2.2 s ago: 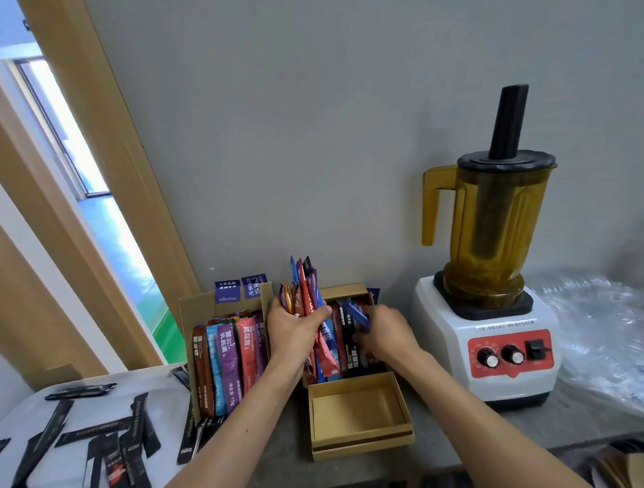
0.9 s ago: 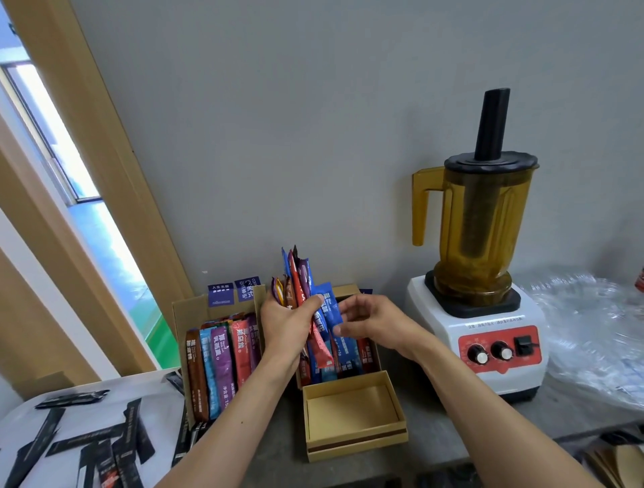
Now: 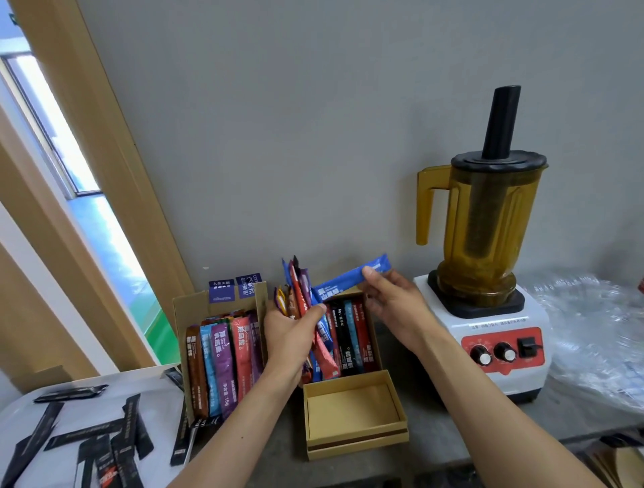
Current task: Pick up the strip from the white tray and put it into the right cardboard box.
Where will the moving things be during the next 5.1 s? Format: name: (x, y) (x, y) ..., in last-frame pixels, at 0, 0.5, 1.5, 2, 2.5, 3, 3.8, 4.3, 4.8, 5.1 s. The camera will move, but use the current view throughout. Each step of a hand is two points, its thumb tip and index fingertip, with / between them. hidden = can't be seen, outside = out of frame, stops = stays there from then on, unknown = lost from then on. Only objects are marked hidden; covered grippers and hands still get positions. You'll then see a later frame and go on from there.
bunch of colorful sachets: (299, 297) (310, 303) (310, 305) (298, 295) (307, 306) (314, 313) (285, 285) (276, 292) (286, 308) (292, 317)
blue sachet: (350, 279) (360, 332) (366, 348) stops
blue sachet: hidden (324, 308) (328, 309) (355, 308) (346, 311) (344, 305) (328, 353) (332, 339) stops
black sachet: hidden hidden hidden hidden hidden hidden hidden hidden (338, 346) (341, 395)
pink sachet: (323, 354) (328, 361) (309, 366) (309, 355) (309, 372) (303, 378) (301, 349) (292, 359) (305, 371) (312, 382)
left hand: (322, 306)/(308, 300) (334, 314)/(318, 312) (337, 326)/(315, 303) (321, 304)/(311, 305) (335, 324)/(313, 307) (340, 335)/(319, 311) (313, 295)/(294, 282) (303, 304)/(286, 292) (315, 319)/(298, 305) (320, 328)/(302, 314)
right hand: (365, 271)/(359, 273) (357, 321)/(363, 306) (330, 285)/(325, 297) (364, 279)/(356, 286) (350, 282)/(341, 288) (353, 277)/(345, 282) (316, 319)/(317, 301) (314, 322)/(323, 317) (365, 350)/(367, 338) (363, 387)/(366, 378)

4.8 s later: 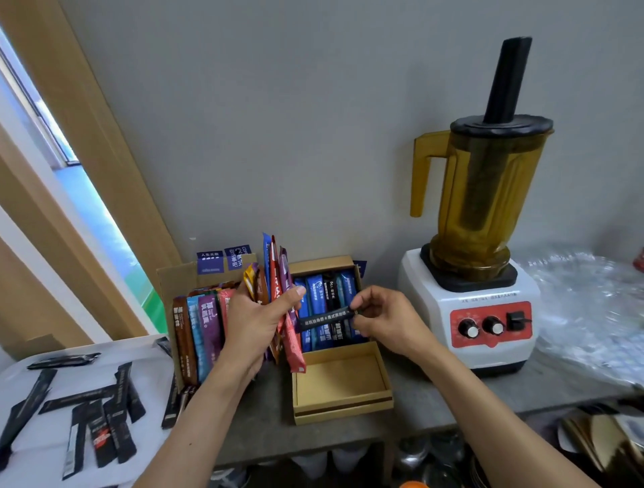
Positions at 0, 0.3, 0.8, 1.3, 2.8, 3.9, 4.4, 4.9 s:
bunch of colorful sachets: (273, 280) (279, 289) (283, 293) (259, 260) (264, 265) (280, 272) (293, 284) (293, 289)
black sachet: (327, 318) (330, 365) (330, 373) stops
pink sachet: (292, 342) (299, 353) (309, 352) (322, 315) (331, 283) hidden hidden hidden
purple sachet: hidden hidden hidden (272, 253) (274, 261) (292, 290) (329, 300) (324, 298)
red sachet: hidden hidden (284, 284) (260, 253) (267, 258) (283, 277) (300, 289) (300, 295)
left hand: (302, 291)/(285, 278) (308, 300)/(290, 286) (312, 299)/(300, 293) (287, 261)/(279, 268) (293, 270)/(281, 267) (301, 276)/(294, 273) (322, 302)/(304, 287) (321, 310)/(303, 288)
right hand: (353, 322)/(356, 311) (351, 358)/(354, 350) (328, 336)/(340, 335) (338, 346)/(338, 330) (336, 287)/(341, 284) (323, 267)/(322, 272) (334, 266)/(331, 267) (331, 267)/(330, 262)

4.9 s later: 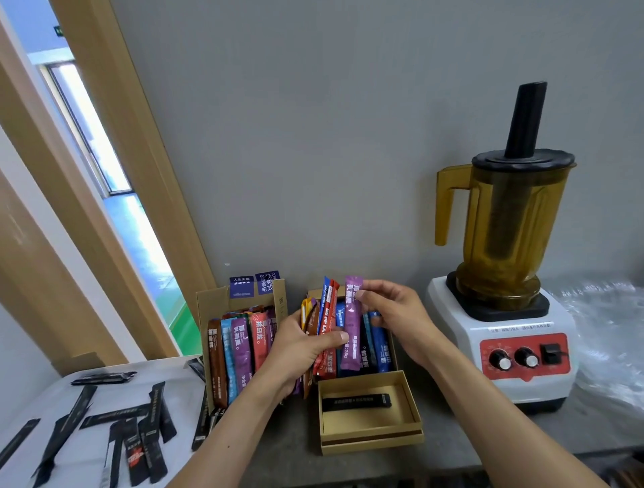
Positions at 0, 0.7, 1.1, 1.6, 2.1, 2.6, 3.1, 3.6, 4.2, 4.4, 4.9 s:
bunch of colorful sachets: (321, 314) (322, 293) (297, 286) (306, 296) (321, 315) (303, 296) (321, 291) (316, 300) (325, 315) (307, 302) (311, 301)
purple sachet: (352, 324) (351, 326) (334, 336) (335, 336) (335, 340) (336, 345) stops
red sachet: (328, 320) (329, 310) (300, 280) (310, 301) (351, 321) (349, 305) (362, 328) (369, 329) stops
blue sachet: hidden (325, 271) (289, 268) (298, 283) (326, 315) (312, 301) (328, 294) (321, 306) (356, 303) (344, 309) (353, 334)
yellow sachet: hidden hidden hidden hidden hidden hidden hidden hidden (321, 312) (300, 298) (306, 299)
left hand: (349, 336)/(330, 314) (349, 302)/(337, 295) (322, 287)/(314, 294) (323, 298)/(323, 304) (351, 324)/(336, 315) (335, 305)/(326, 309) (351, 299)/(340, 299) (337, 294)/(338, 309) (355, 329)/(345, 317) (338, 306)/(337, 311) (338, 298)/(335, 310)
right hand: (358, 293)/(356, 288) (351, 328)/(363, 319) (338, 336)/(343, 329) (337, 320)/(339, 310) (373, 286)/(368, 277) (376, 300)/(379, 298) (365, 319)/(374, 315) (369, 326)/(376, 322) (375, 281)/(378, 278) (366, 315)/(370, 313) (361, 341)/(370, 331)

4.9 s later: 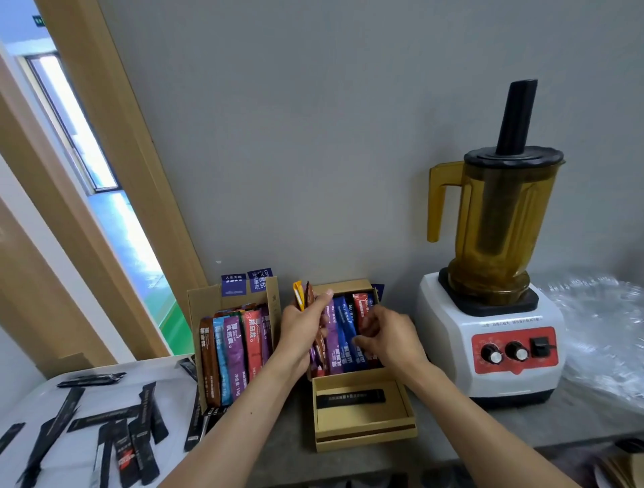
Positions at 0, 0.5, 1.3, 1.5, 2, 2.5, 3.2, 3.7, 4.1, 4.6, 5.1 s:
bunch of colorful sachets: (305, 298) (310, 305) (302, 293) (296, 297) (306, 308) (307, 318) hidden hidden hidden hidden hidden
brown sachet: (315, 327) (319, 325) (336, 322) (343, 304) (343, 326) (337, 322) stops
yellow sachet: (300, 296) (296, 288) (302, 291) (298, 294) (307, 311) (309, 316) (348, 305) (349, 319) (359, 301) (370, 330) (376, 335)
purple sachet: hidden hidden hidden hidden (317, 353) (312, 345) (325, 319) (317, 317) (305, 320) (312, 328) (316, 325)
left hand: (332, 295)/(328, 307) (311, 279)/(321, 302) (324, 281)/(324, 290) (316, 290)/(319, 295) (326, 301)/(321, 293) (310, 300)/(315, 295) (334, 300)/(335, 296) (338, 287)/(331, 294) (324, 300)/(316, 299) (311, 291)/(328, 299) (308, 289)/(328, 288)
right hand: (354, 338)/(364, 328) (346, 312)/(354, 315) (342, 341)/(344, 332) (359, 316)/(360, 313) (344, 340)/(351, 331) (338, 324)/(345, 327) (344, 333)/(357, 326) (351, 343)/(366, 337) (389, 294)/(391, 281) (365, 298)/(363, 291) (367, 309)/(366, 294)

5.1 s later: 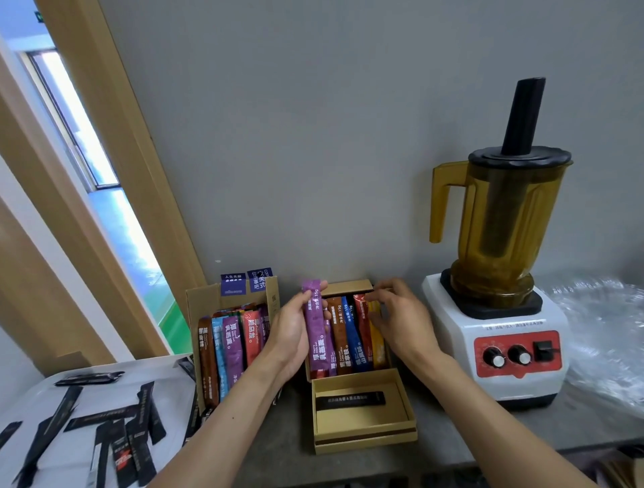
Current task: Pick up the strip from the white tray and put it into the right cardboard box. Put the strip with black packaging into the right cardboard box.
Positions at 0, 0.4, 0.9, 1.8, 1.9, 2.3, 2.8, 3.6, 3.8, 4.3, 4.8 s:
purple sachet: (316, 326) (321, 324) (326, 325) (311, 339) stops
bunch of black sachets: (125, 432) (125, 432) (125, 432) (125, 432) (125, 432) (125, 432) (125, 432) (83, 412) (80, 406) (145, 418) (145, 419)
small bunch of black sachets: (90, 378) (90, 378) (90, 378) (90, 378) (90, 378) (90, 378) (90, 378) (96, 380) (136, 355) (172, 365) (171, 389)
left hand: (308, 290)/(329, 288) (311, 293)/(322, 283) (319, 283)/(317, 267) (295, 327)/(301, 324) (266, 342)/(273, 337) (71, 405)/(82, 401) (46, 432)/(13, 421) (50, 444)/(51, 411) (40, 429)/(51, 425) (93, 421)/(96, 414) (89, 421)/(78, 422)
right hand: (368, 310)/(366, 294) (357, 306)/(359, 300) (329, 337)/(338, 333) (323, 344)/(321, 335) (303, 344)/(301, 335) (161, 421)/(162, 410) (81, 453)/(134, 414) (113, 388)/(100, 374) (131, 372)/(138, 360) (179, 377)/(180, 374) (168, 418)/(171, 420)

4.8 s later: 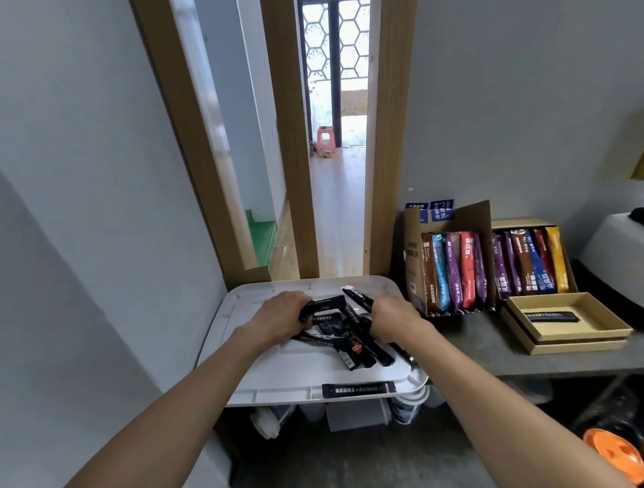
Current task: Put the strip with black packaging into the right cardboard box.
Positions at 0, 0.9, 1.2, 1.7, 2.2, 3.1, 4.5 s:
bunch of black sachets: (337, 325) (342, 335) (356, 334) (358, 335) (300, 315) (294, 312) (368, 263)
small bunch of black sachets: (362, 301) (364, 286) (372, 286) (379, 289) (370, 325) (387, 289) (470, 252)
black sachet with white text: (358, 389) (358, 389) (358, 389) (358, 389) (358, 388) (359, 318) (407, 298)
left hand: (310, 318)/(307, 316) (327, 353)/(338, 310) (348, 346)/(352, 307) (350, 347)/(346, 321) (310, 318)/(308, 330) (319, 319)/(307, 309) (398, 261)/(399, 262)
right hand: (382, 319)/(379, 322) (355, 315)/(361, 314) (364, 322)/(366, 313) (370, 319)/(380, 313) (369, 384)/(387, 368) (363, 321)/(367, 318) (484, 262)/(461, 275)

